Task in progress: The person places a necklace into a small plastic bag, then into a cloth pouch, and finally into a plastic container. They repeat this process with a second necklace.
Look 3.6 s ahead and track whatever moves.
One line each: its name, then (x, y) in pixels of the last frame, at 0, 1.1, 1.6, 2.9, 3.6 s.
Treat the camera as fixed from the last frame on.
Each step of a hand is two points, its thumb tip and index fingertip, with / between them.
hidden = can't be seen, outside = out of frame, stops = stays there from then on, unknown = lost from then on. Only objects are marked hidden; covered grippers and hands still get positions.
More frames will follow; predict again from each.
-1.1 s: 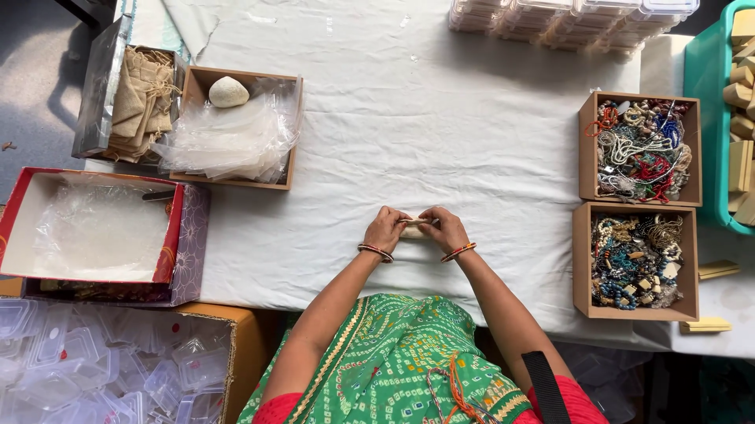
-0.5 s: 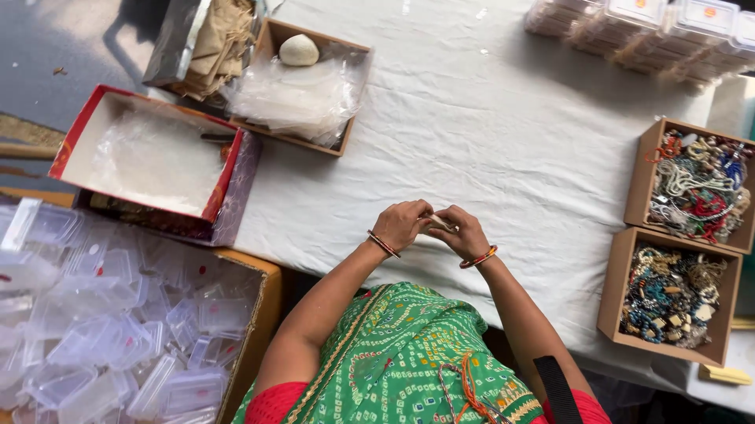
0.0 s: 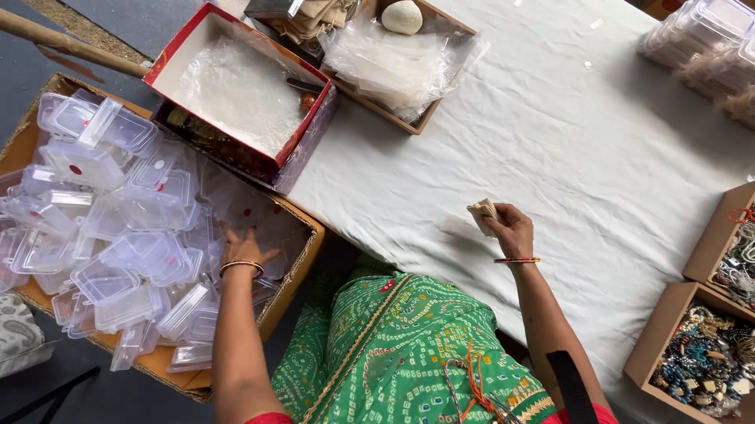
small beige cloth pouch: (483, 216) (553, 225) (535, 217) (587, 196) (509, 225)
clear plastic container with hinged lid: hidden (503, 231) (515, 215) (509, 231) (507, 224)
left hand: (271, 244)/(246, 222) (517, 220)/(522, 205) (512, 193)/(515, 178) (482, 247)/(511, 217) (475, 242)/(505, 192)
right hand: (486, 217)/(488, 206) (512, 246)/(544, 221) (506, 233)/(529, 216) (572, 203)/(582, 200) (492, 243)/(502, 230)

